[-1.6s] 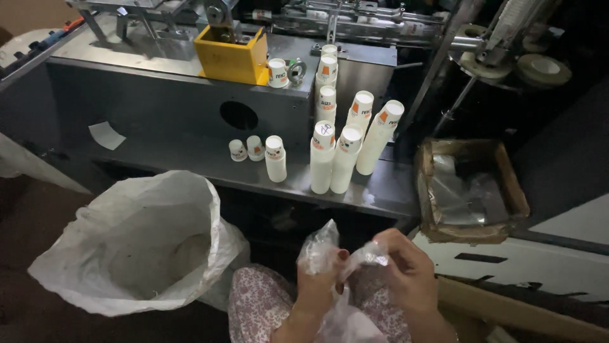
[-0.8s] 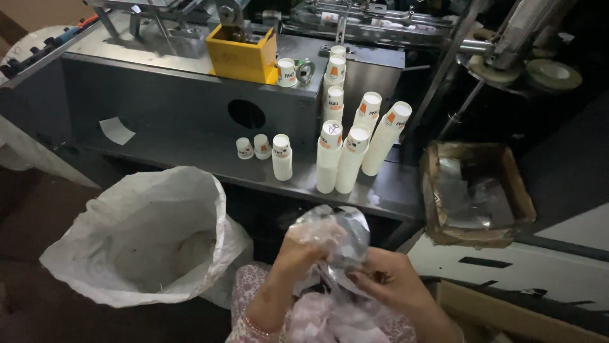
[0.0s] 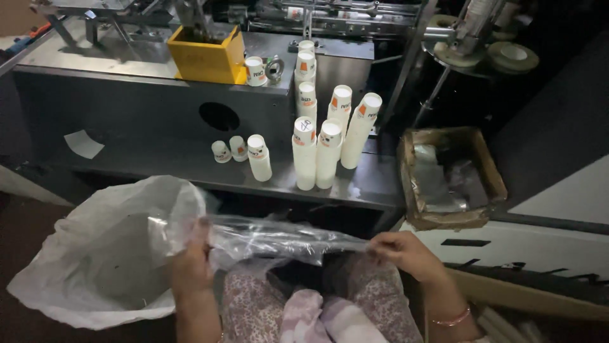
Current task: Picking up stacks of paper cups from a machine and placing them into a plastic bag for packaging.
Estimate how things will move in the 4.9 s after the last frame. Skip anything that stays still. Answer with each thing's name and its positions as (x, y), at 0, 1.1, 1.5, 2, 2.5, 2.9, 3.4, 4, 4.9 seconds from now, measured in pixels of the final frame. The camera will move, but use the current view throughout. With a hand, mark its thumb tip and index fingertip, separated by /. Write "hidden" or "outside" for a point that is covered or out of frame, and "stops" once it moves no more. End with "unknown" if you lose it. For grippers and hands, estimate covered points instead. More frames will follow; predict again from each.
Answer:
clear plastic bag: (262, 240) (341, 255) (319, 247) (327, 239) (330, 247) (331, 247) (324, 241) (334, 254) (347, 240)
stack of white paper cups: (360, 131) (360, 131) (360, 131) (360, 131) (360, 131) (356, 156) (348, 167) stops
left hand: (203, 224)/(200, 222) (340, 265)/(342, 258) (320, 254)/(320, 247) (328, 249)/(325, 244) (333, 263)/(331, 262) (331, 261)/(331, 254) (328, 251)/(327, 244) (324, 252)/(326, 246) (335, 244)/(339, 241)
right hand: (375, 251)/(369, 253) (368, 247)/(359, 241) (353, 261)/(354, 260) (350, 273)/(357, 263) (359, 152)/(373, 132) (342, 175)/(354, 152) (353, 228)/(348, 213) (349, 249)/(339, 243) (360, 219)/(362, 222)

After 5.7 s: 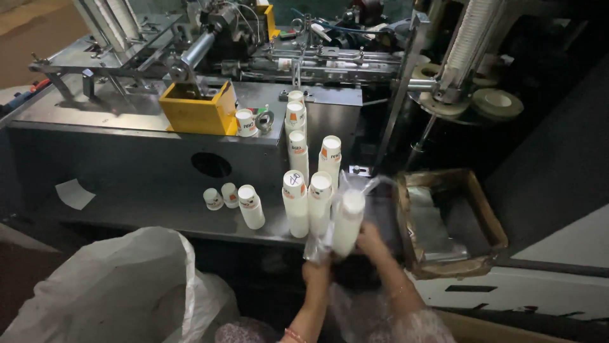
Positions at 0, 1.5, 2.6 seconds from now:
clear plastic bag: (338, 229) (324, 285) (336, 294)
stack of white paper cups: (347, 224) outside outside
left hand: (331, 255)/(330, 261) (326, 296)/(329, 288) (336, 312)/(336, 309)
right hand: (348, 232)/(348, 224) (366, 310)/(363, 306) (349, 301)/(341, 295)

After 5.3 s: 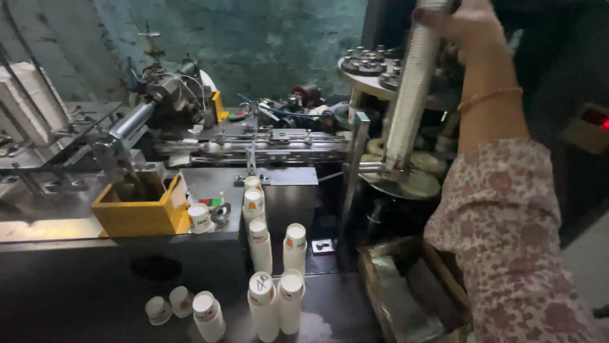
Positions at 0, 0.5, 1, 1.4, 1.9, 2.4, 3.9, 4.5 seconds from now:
long stack of white paper cups: (430, 19) (384, 149) (341, 271) outside (353, 303) (339, 308) (323, 307) (313, 315)

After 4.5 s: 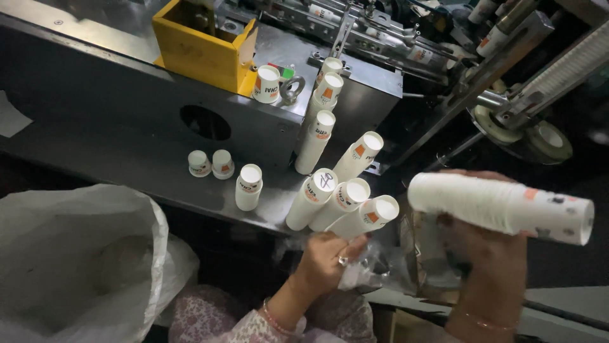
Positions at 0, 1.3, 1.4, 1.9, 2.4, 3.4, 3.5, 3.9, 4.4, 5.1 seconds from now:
clear plastic bag: (366, 267) (307, 279) (305, 279) (306, 275) (304, 274) (299, 277) (300, 277) (297, 278) (299, 279) (314, 286)
long stack of white paper cups: (362, 219) (357, 217) (357, 217) (357, 217) (357, 217) (357, 217) (357, 217) (357, 217) (348, 216) (357, 215)
shorter stack of white paper cups: (500, 207) (394, 184) stops
single white paper cup: hidden (375, 192) (378, 192) (380, 224) (365, 232) (382, 203) (384, 201) (372, 200) hidden hidden
left hand: (359, 247)/(365, 238) (309, 285)/(317, 289) (308, 285)/(315, 290) (310, 284)/(317, 288) (302, 289)/(310, 291) (301, 288)/(306, 296) (303, 287)/(306, 297) (302, 285)/(304, 296) (306, 284)/(305, 295) (304, 272)/(322, 285)
right hand: (403, 202)/(418, 173) (365, 203)/(376, 186) (367, 201)/(378, 185) (377, 229)/(386, 223) (364, 234)/(373, 226) (398, 225)/(399, 212) (400, 220)/(397, 210) (390, 222)/(387, 202) (339, 237)/(343, 213) (333, 292)/(330, 285)

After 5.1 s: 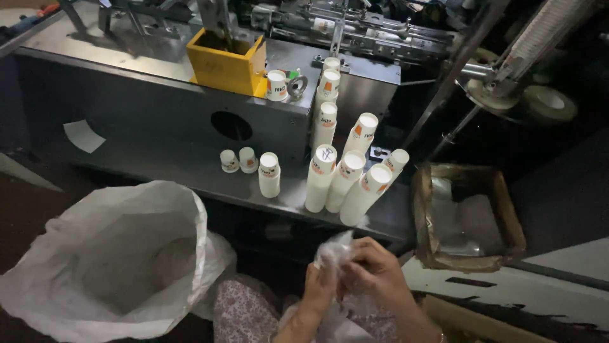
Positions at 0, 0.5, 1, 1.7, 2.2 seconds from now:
clear plastic bag: (335, 267) (345, 293) (339, 274) (329, 283) (339, 287)
left hand: (326, 256)/(345, 270) (311, 243)/(327, 256) (326, 258)/(326, 251) (337, 277)/(341, 271) (334, 269)/(335, 266)
right hand: (351, 268)/(348, 263) (360, 261)/(358, 271) (355, 272)/(355, 272) (362, 286)/(363, 286) (365, 279)/(362, 280)

